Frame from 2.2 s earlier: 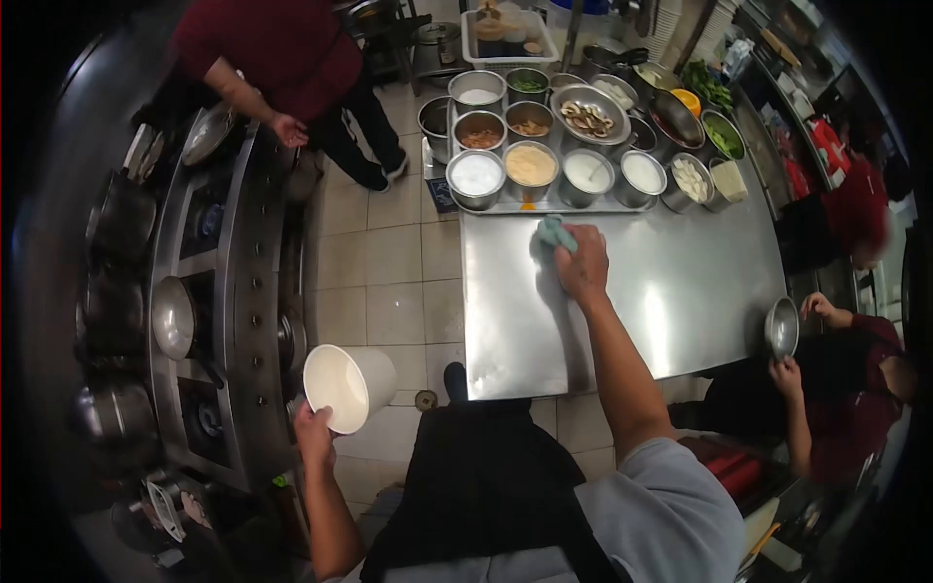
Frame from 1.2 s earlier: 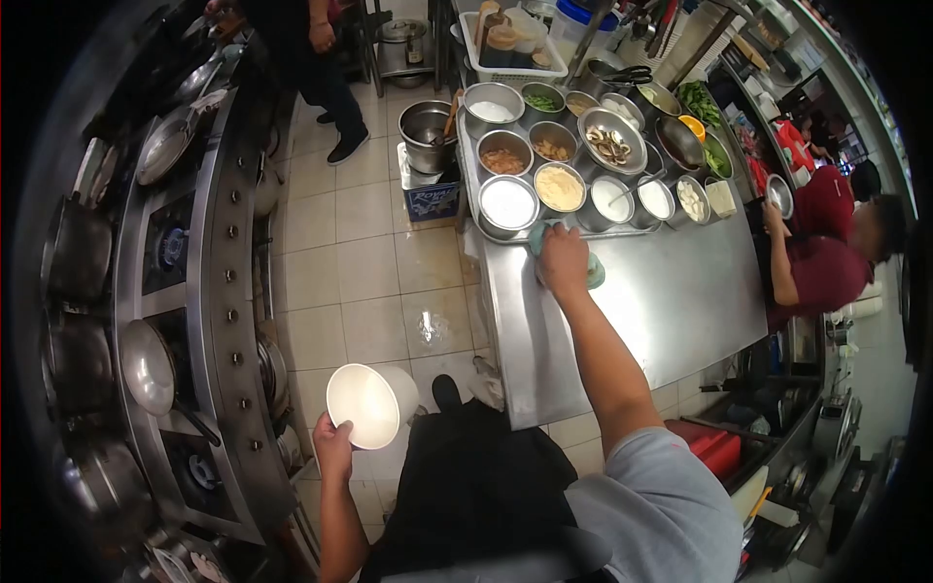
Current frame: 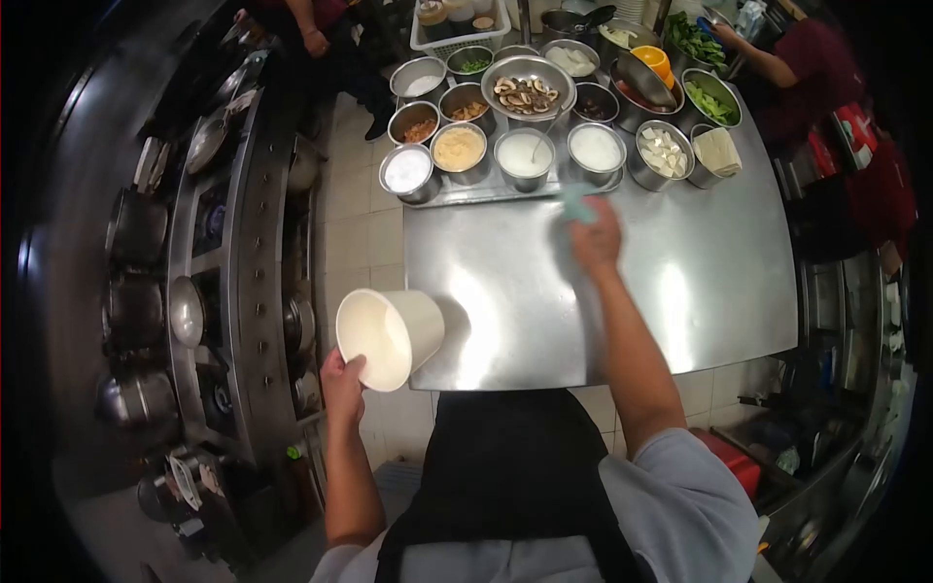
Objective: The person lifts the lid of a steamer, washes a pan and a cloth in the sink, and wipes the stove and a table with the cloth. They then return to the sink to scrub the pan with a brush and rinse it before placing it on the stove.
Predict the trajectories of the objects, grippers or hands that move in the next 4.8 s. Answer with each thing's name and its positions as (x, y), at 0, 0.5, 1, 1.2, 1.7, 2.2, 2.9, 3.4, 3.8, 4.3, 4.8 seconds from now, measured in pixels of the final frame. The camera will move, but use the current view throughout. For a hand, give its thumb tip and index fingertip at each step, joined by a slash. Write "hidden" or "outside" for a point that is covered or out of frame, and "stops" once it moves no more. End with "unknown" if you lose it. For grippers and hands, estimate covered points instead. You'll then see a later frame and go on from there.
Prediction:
teal cleaning cloth: (579, 207) (530, 381) (587, 381) (484, 382) (248, 418) (202, 428) (186, 514) (208, 525) (197, 518) (207, 516) (202, 512)
white paper tub: (388, 337) (556, 232) (633, 261) (633, 261) hidden hidden hidden hidden hidden hidden hidden
chrome faucet lever: hidden hidden hidden hidden hidden hidden (170, 525) (189, 518) stops
left hand: (360, 354)/(358, 334) (516, 238)/(513, 227) (578, 252)/(555, 242) (385, 317)/(388, 309) (201, 456)/(203, 452) (195, 501)/(197, 499) (197, 543)/(200, 541) (190, 514)/(192, 511) (199, 521)/(200, 513) stops
right hand: (570, 216)/(577, 200) (552, 383)/(539, 372) (592, 396)/(592, 381) (491, 396)/(487, 383) (256, 423)/(247, 418) (205, 430)/(203, 429) (186, 510)/(183, 513) (208, 526)/(207, 521) (195, 523)/(194, 515) (204, 516)/(201, 510) (202, 516)/(198, 509)

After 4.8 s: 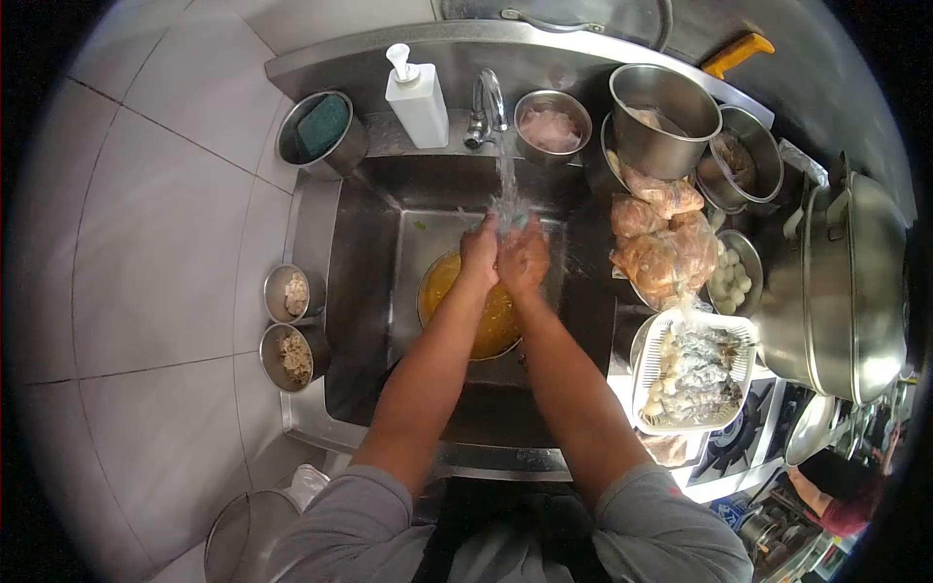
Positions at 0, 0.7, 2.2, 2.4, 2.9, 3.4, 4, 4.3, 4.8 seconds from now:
teal cleaning cloth: (509, 219) (492, 250) hidden hidden (510, 377) (597, 466) (708, 549) outside hidden
left hand: (488, 205)/(495, 208) (486, 247)/(477, 222) (539, 398)/(543, 373) (518, 394)/(515, 379) (500, 263)/(499, 250) (461, 148)/(458, 137) (686, 421)/(683, 398) (687, 434)/(680, 414) (511, 437)/(467, 431)
right hand: (504, 225)/(524, 207) (518, 213)/(522, 215) (502, 393)/(503, 393) (523, 395)/(527, 389) (535, 393)/(536, 372) (595, 491)/(613, 460) (710, 558)/(711, 542) outside outside

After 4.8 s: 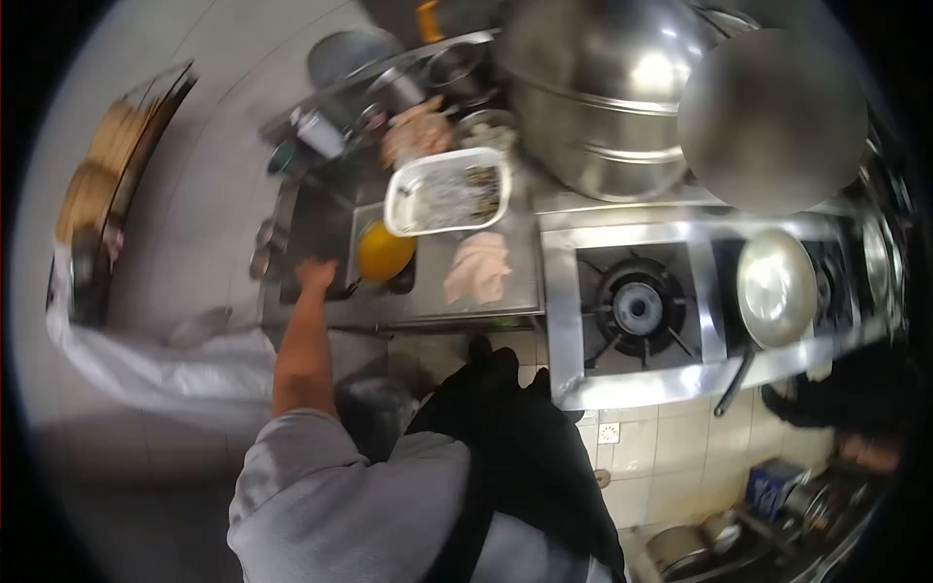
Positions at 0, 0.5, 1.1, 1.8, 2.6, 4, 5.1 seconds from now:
black-handled pan with scorched underside: hidden (386, 251) (386, 251) (381, 249) (356, 243) (313, 213) (353, 197)
black-handled pan with yellow residue: (385, 251) (385, 251) (385, 251) (350, 215) (379, 207) (349, 240) (349, 240)
left hand: (334, 258)/(316, 259) (325, 263)/(326, 265) (325, 232)/(329, 234) (342, 261)/(340, 260) (325, 279)/(319, 281) (307, 273)/(303, 280) (336, 251)/(335, 262)
right hand: (761, 576)/(757, 577) (565, 407)/(560, 422) (415, 285)/(426, 279) (360, 270)/(372, 274) (400, 260)/(406, 256) (158, 119)/(170, 117) (223, 106)/(232, 106)

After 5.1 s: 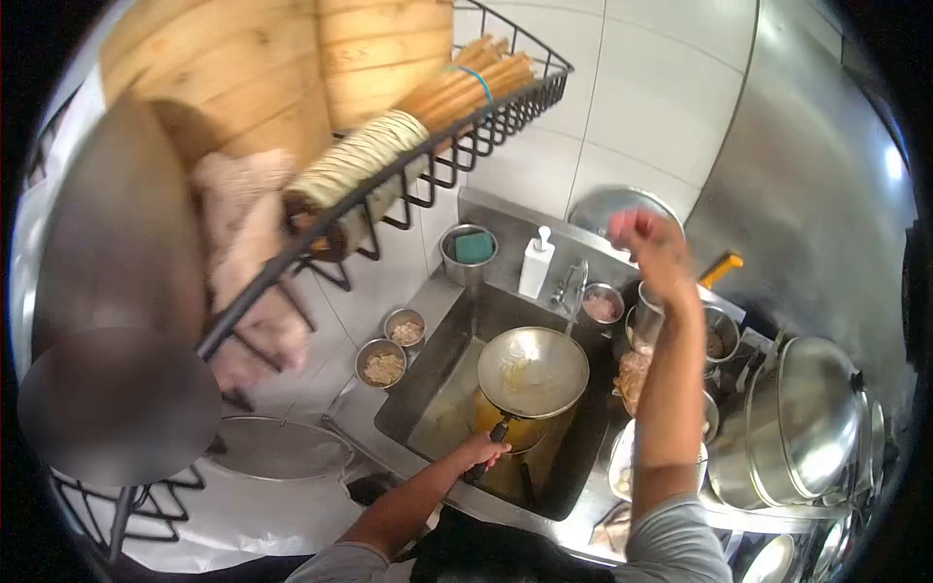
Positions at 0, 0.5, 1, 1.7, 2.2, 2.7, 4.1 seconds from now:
bamboo wok brush: (405, 134) (392, 155) (496, 322) (540, 396) (546, 395) (545, 405) (514, 415)
right hand: (615, 221)/(614, 229) (405, 106)/(429, 91) unknown

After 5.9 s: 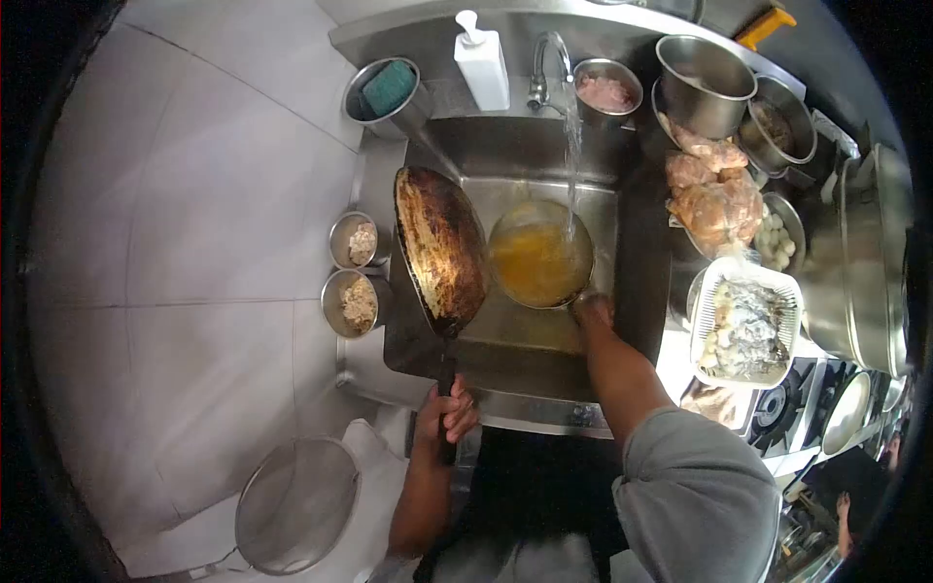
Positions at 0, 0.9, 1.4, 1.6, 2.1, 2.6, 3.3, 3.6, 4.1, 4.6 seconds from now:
black-handled pan with yellow residue: (539, 254) (534, 264) (533, 265) (532, 263) (525, 272) stops
right hand: (586, 299)/(589, 301) (573, 321)/(581, 324) (564, 317)/(578, 306) (528, 305)/(543, 288) (493, 137)/(523, 101) (506, 135)/(530, 110) (509, 128)/(527, 113) (506, 133)/(527, 115) (503, 130)/(525, 116) (495, 125)/(521, 114)

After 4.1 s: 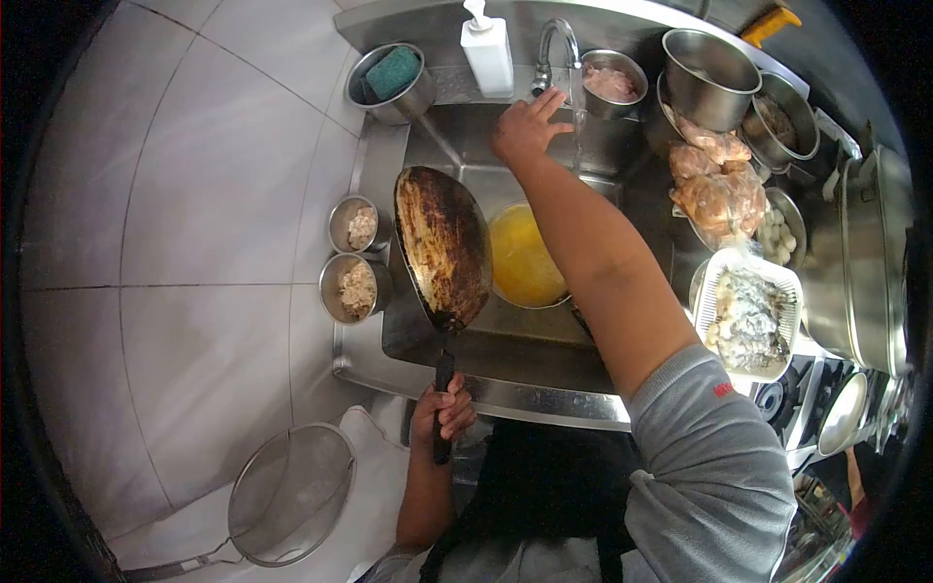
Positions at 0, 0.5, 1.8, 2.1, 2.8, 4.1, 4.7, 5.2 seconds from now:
black-handled pan with scorched underside: (443, 248) (449, 245) (835, 490) (872, 421) (827, 436) (856, 424) stops
shiny black-handled frying pan: (843, 414) (843, 414) (843, 414) (843, 414) (854, 423) (871, 409) stops
left hand: (449, 391)/(452, 387) (451, 393)/(456, 385) (708, 567)/(706, 560) (750, 582)/(750, 573) (788, 506)/(791, 503) (867, 441)/(867, 434) unknown
right hand: (507, 117)/(529, 103) (499, 112)/(526, 101) (804, 470)/(805, 457) (805, 482)/(812, 483) (811, 478)/(810, 478) (843, 490)/(841, 489) unknown

